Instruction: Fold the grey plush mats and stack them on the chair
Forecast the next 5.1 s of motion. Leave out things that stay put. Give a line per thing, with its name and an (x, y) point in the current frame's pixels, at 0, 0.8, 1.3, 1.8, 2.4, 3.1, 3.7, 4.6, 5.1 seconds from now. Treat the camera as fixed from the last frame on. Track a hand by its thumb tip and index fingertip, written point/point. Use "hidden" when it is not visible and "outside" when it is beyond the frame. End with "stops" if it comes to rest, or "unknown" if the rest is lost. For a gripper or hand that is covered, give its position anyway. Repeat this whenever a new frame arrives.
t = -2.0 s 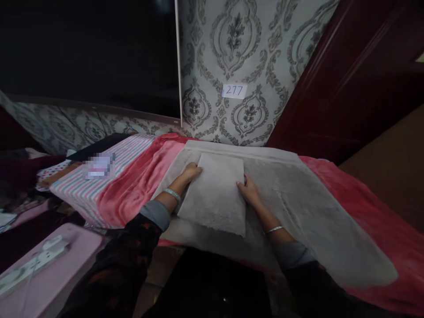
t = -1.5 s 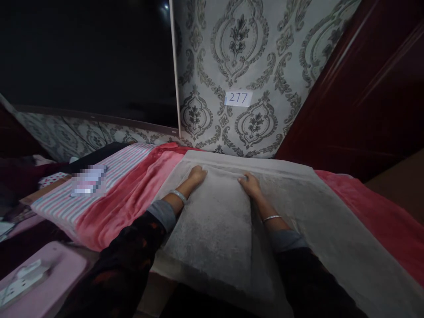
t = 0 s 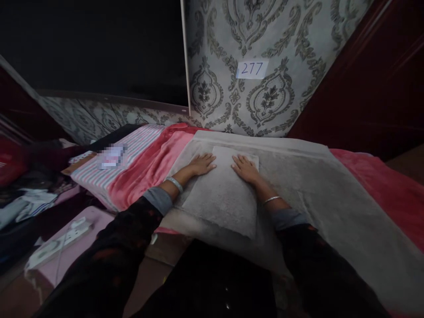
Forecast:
folded grey plush mat: (223, 187) (223, 187) (223, 187) (223, 187) (223, 187) (224, 182) (229, 190) (308, 119) (256, 193)
left hand: (216, 165)/(215, 157) (202, 209)/(202, 190) (196, 220)/(202, 198) (201, 221)/(208, 202) (199, 220)/(204, 202) (191, 206)/(208, 194) (210, 212)/(223, 205) (317, 18)/(292, 21) (226, 137)/(219, 136)
right hand: (232, 164)/(232, 157) (231, 181)/(228, 170) (256, 231)/(248, 209) (255, 231)/(238, 215) (247, 227)/(228, 212) (248, 221)/(228, 210) (260, 231)/(241, 221) (274, 222)/(258, 211) (318, 207)/(306, 204)

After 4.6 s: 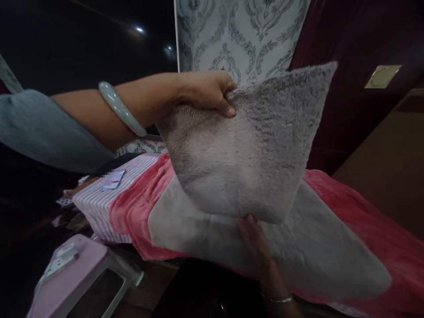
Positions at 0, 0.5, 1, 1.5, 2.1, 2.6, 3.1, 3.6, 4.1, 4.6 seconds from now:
folded grey plush mat: (242, 146) (234, 197) (229, 204) (225, 201) (225, 200) (225, 200) (225, 200) (225, 200) (225, 200) (222, 194)
left hand: (229, 115)/(227, 111) (212, 160)/(207, 159) unknown
right hand: (247, 216)/(237, 212) (276, 205)/(271, 205) (262, 203)/(263, 200) (261, 202)/(268, 193) (230, 201)/(237, 191) (242, 203)/(245, 194) (229, 184)/(231, 178) (248, 195)/(252, 188) (255, 234)/(259, 217) (255, 229)/(246, 216)

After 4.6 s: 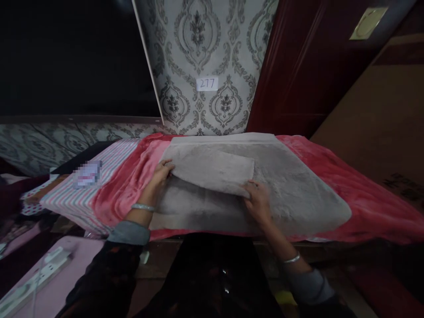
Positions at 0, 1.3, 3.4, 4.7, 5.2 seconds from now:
folded grey plush mat: (212, 170) (209, 176) (229, 169) stops
left hand: (175, 165)/(172, 159) (197, 186)/(194, 177) (204, 172)/(203, 169) unknown
right hand: (246, 197)/(237, 187) (246, 159)/(246, 159) (258, 177)/(255, 179) (248, 198)/(245, 184) (246, 199)/(245, 184)

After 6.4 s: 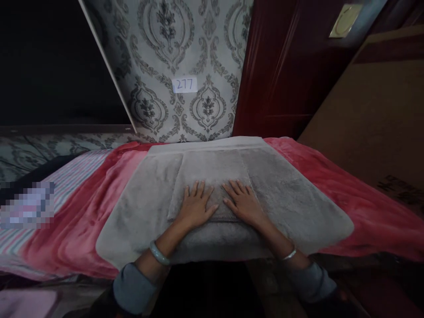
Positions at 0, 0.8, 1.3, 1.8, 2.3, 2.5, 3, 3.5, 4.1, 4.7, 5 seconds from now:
left hand: (217, 206)/(212, 187) (220, 177)/(223, 168) (201, 158)/(195, 154) (208, 162)/(206, 155) (196, 162)/(192, 156) (191, 166)/(188, 160) (212, 180)/(210, 168) (191, 195)/(191, 181) (218, 220)/(218, 200) (192, 223)/(195, 207) (222, 227)/(223, 205)
right hand: (224, 200)/(222, 186) (215, 205)/(208, 191) (217, 204)/(209, 190) (211, 163)/(210, 156) (226, 162)/(229, 157) (237, 168)/(237, 162) (215, 177)/(213, 168) (230, 197)/(225, 186) (224, 208)/(220, 194) (242, 223)/(236, 206) (227, 218)/(223, 203)

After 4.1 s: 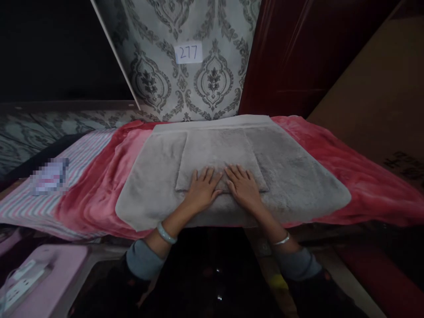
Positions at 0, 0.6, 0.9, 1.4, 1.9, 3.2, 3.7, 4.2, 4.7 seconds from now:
left hand: (221, 191)/(222, 175) (198, 192)/(200, 180) (226, 197)/(226, 179) (216, 207)/(220, 190) (208, 173)/(214, 161) (218, 155)/(221, 147) (225, 149)/(229, 143) (214, 137)/(215, 132) (199, 150)/(197, 142)
right hand: (227, 181)/(223, 170) (244, 192)/(239, 178) (230, 189)/(226, 177) (235, 194)/(229, 184) (207, 181)/(203, 168) (222, 179)/(218, 166) (208, 184)/(199, 172) (209, 184)/(199, 173) (209, 186)/(200, 177)

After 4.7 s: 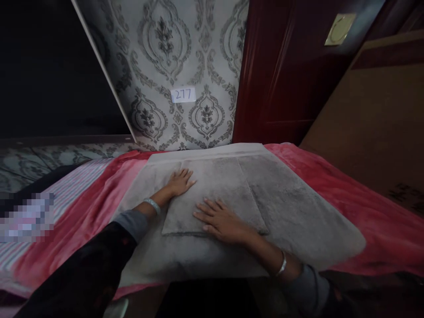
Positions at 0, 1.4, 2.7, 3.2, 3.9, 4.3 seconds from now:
left hand: (194, 180)/(192, 172) (188, 187)/(186, 178) (173, 214)/(172, 203) (172, 216)/(171, 202) (167, 218)/(170, 205) (199, 218)/(201, 198)
right hand: (202, 228)/(193, 215) (240, 187)/(242, 177) (261, 214)/(261, 203) (258, 221)/(259, 205) (259, 221)/(259, 208) (226, 209)/(221, 193)

